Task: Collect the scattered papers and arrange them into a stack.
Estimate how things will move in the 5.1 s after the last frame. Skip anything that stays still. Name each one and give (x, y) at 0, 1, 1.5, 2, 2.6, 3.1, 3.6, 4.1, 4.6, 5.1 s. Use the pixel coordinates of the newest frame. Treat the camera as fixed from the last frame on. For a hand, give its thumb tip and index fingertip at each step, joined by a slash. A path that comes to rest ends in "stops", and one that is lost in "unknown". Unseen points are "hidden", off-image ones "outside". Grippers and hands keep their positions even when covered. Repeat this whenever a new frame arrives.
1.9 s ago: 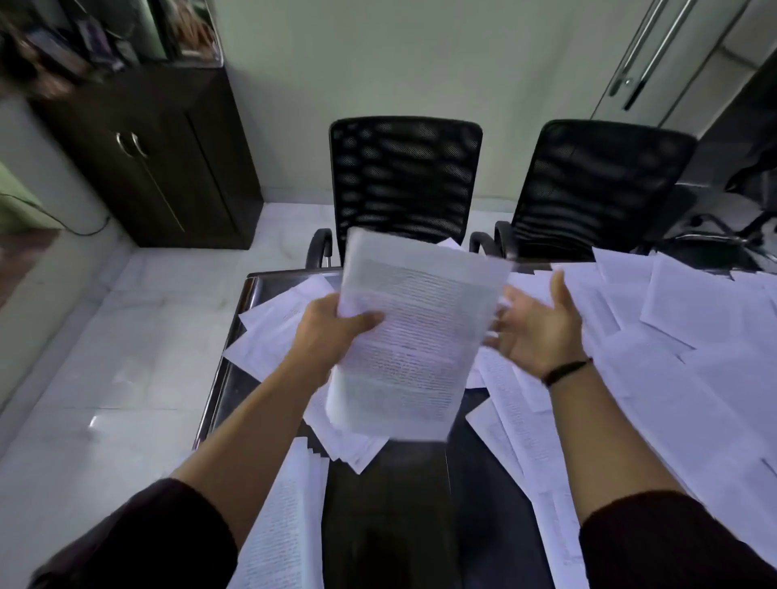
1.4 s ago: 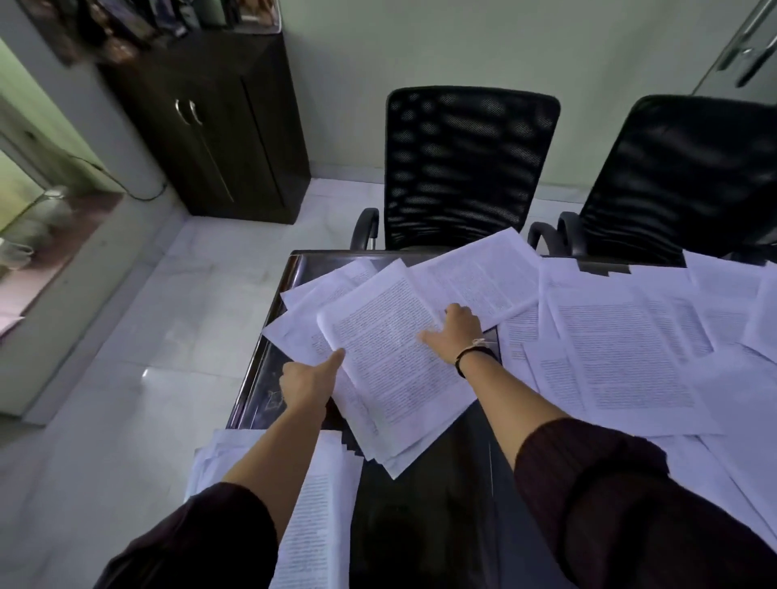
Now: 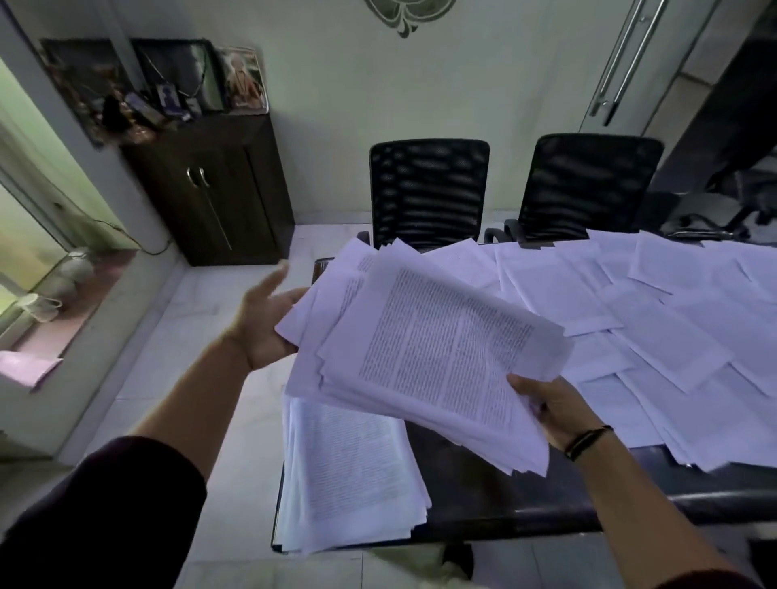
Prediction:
bundle of printed papers: (425, 352) (473, 352) (481, 388) (413, 408) (341, 438) stops
bundle of printed papers: (561, 310) (561, 310) (561, 310) (561, 310) (561, 310) (561, 310) (545, 328) (539, 342) (534, 346) (529, 340)
left hand: (295, 263)/(336, 291) (449, 350)/(444, 330) (450, 340)/(420, 337) (358, 386)/(345, 368) (340, 387)/(338, 382) (500, 347)/(500, 347) (553, 349)/(531, 353) (541, 359)/(526, 354) (532, 349)/(508, 344) (539, 361)/(528, 362)
right hand: (504, 381)/(502, 361) (556, 333)/(535, 334) (517, 330)/(518, 320) (448, 360)/(447, 360) (417, 388)/(428, 373) (575, 356)/(584, 348) (567, 363)/(577, 335) (577, 362)/(581, 331) (588, 339)/(595, 332) (574, 343)/(589, 338)

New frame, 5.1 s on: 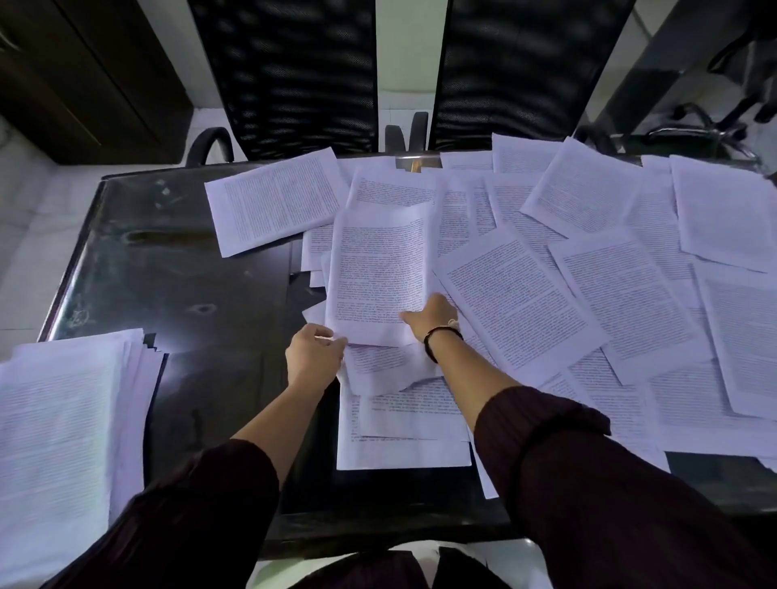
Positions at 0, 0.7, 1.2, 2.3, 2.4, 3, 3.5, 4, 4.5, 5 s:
bundle of printed papers: (379, 291) (394, 300) (414, 305) (393, 339) (396, 339) (382, 342) (381, 348) (385, 332) (379, 329) (363, 371)
left hand: (342, 337)/(331, 337) (351, 364)/(336, 328) (334, 357)/(320, 330) (383, 361)/(339, 343) (381, 357)/(345, 346) (354, 360)/(346, 353) (326, 332)/(337, 346) (313, 340)/(263, 327) (317, 338)/(312, 345) (334, 353)/(313, 356)
right hand: (399, 310)/(431, 299) (439, 312)/(456, 314) (477, 312)/(474, 320) (486, 368)/(527, 370) (508, 373)/(575, 358) (566, 308)/(546, 294) (415, 356)/(435, 338) (440, 299)/(445, 303) (428, 259)/(477, 241) (393, 365)/(411, 325)

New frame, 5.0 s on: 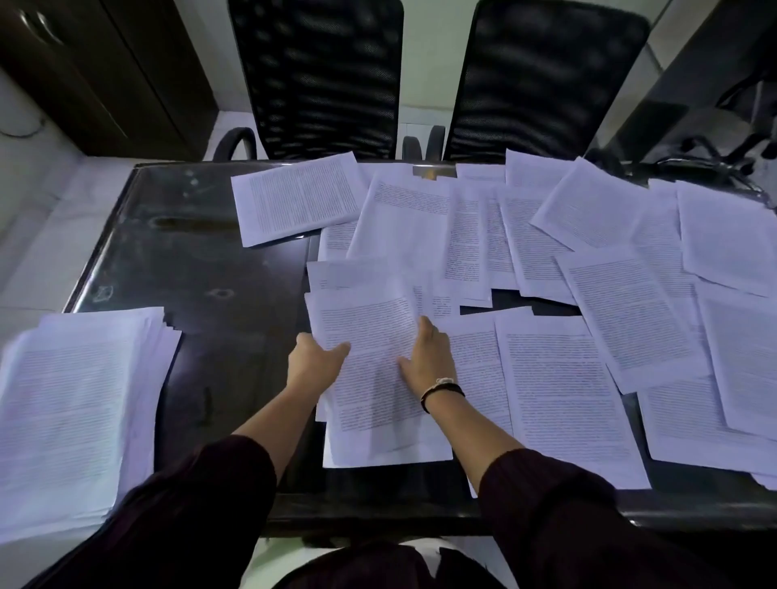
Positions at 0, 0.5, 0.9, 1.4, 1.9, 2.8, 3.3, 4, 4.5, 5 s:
bundle of printed papers: (370, 364) (359, 364) (353, 352) (332, 336) (249, 220) (163, 302) (130, 371) (77, 416) (68, 415) (68, 415)
bundle of printed papers: (339, 383) (339, 383) (339, 383) (339, 383) (339, 383) (339, 383) (339, 383) (339, 383) (339, 383) (355, 364)
left hand: (346, 342)/(325, 344) (328, 336)/(322, 337) (328, 337)/(317, 321) (304, 320)/(293, 316) (221, 245)/(217, 229) outside/(13, 263) (3, 339)/(19, 320) outside (162, 332)/(163, 322) (327, 359)/(298, 347)
right hand: (400, 357)/(420, 321) (394, 342)/(436, 319) (396, 330)/(400, 319) (373, 325)/(365, 304) (330, 320)/(327, 299) (205, 343)/(222, 319) (114, 343)/(130, 317) (103, 397)/(103, 391) (269, 348)/(282, 350) (376, 397)/(422, 360)

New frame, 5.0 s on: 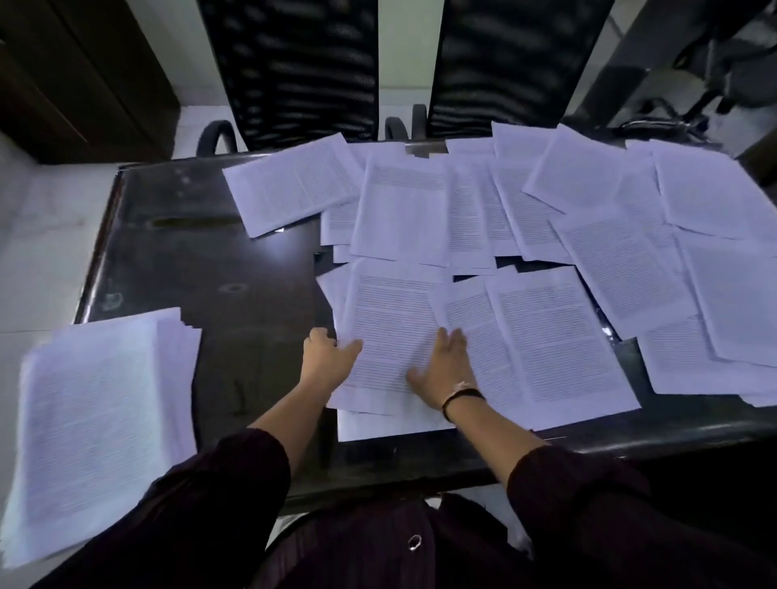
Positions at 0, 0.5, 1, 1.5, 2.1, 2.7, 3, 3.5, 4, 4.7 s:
bundle of printed papers: (388, 340) (427, 348) (439, 350) (442, 351) (444, 356) (452, 358) (432, 348) (418, 346) (405, 332) (398, 238)
left hand: (359, 340)/(326, 333) (383, 341)/(363, 340) (389, 346)/(373, 343) (402, 357)/(390, 351) (390, 346)/(392, 350) (458, 310)/(418, 253) (375, 317)/(374, 314) (381, 365)/(338, 353) (373, 345)/(367, 332) (261, 263)/(258, 254)
right hand: (410, 370)/(447, 330) (439, 366)/(471, 324) (446, 359)/(472, 316) (468, 342)/(518, 319) (485, 328)/(502, 342) (471, 248)/(452, 263) (460, 248)/(502, 225) (451, 333)/(486, 312) (440, 315)/(436, 307) (466, 298)/(462, 276)

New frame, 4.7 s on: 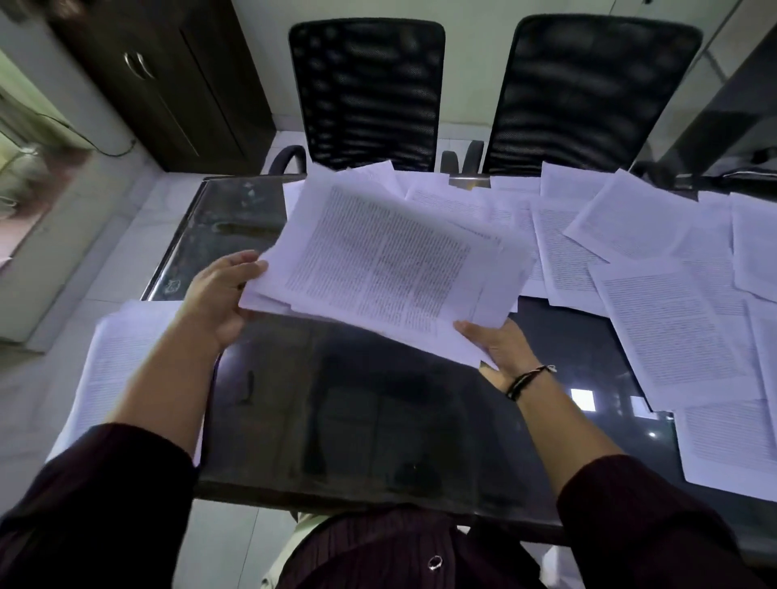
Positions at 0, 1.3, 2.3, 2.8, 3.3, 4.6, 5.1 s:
bundle of printed papers: (388, 261) (273, 309) (159, 354) stops
bundle of printed papers: (449, 204) (449, 204) (449, 204) (449, 204) (429, 237) (417, 232) (428, 222)
printed paper sheet: (370, 176) (370, 176) (370, 176) (370, 176) (341, 207) (357, 223) (374, 213)
left hand: (266, 266)/(268, 259) (192, 331)/(198, 306) (87, 362)/(68, 343) (267, 280)/(261, 267) (342, 244)/(322, 215) (355, 222)/(346, 234) (387, 239)/(367, 228)
right hand: (456, 330)/(457, 307) (309, 294)/(315, 285) (189, 373)/(211, 356) (360, 302)/(376, 304) (445, 264)/(492, 247) (450, 250)/(488, 243) (451, 227)/(487, 229)

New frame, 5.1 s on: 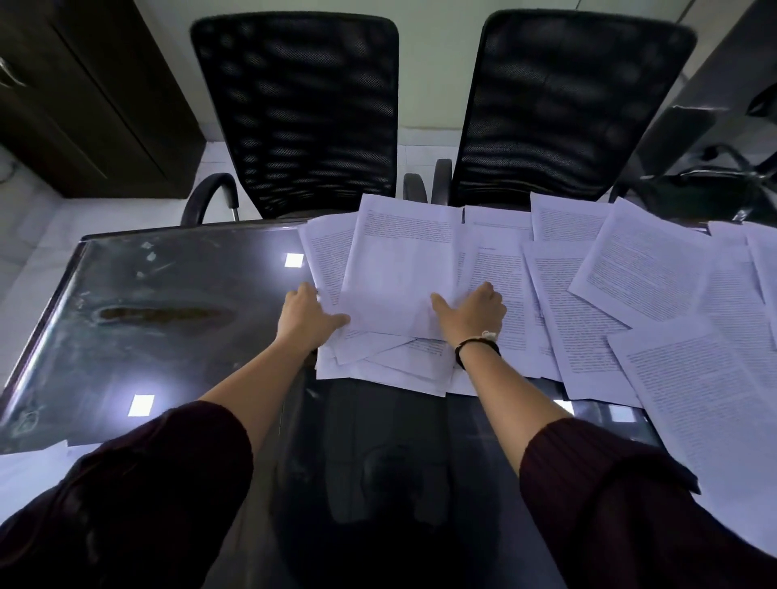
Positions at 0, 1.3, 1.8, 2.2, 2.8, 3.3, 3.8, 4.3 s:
bundle of printed papers: (398, 279) (386, 334) (365, 370) (302, 401) (295, 493) (259, 536) (283, 516) (299, 524)
few overlapping printed sheets: (500, 291) (506, 301) (475, 333) (479, 347) stops
left hand: (348, 317)/(319, 301) (362, 352)/(348, 341) (332, 403)/(325, 389) (258, 469)/(257, 438) (186, 538)/(206, 528) (175, 524)/(76, 400) (190, 553)/(163, 541) (216, 558)/(218, 525)
right hand: (432, 297)/(478, 293) (430, 351)/(476, 312) (425, 399)/(469, 354) (389, 422)/(414, 406) (348, 504)/(365, 516) (302, 498)/(304, 506) (326, 533)/(333, 549) (309, 525)/(372, 500)

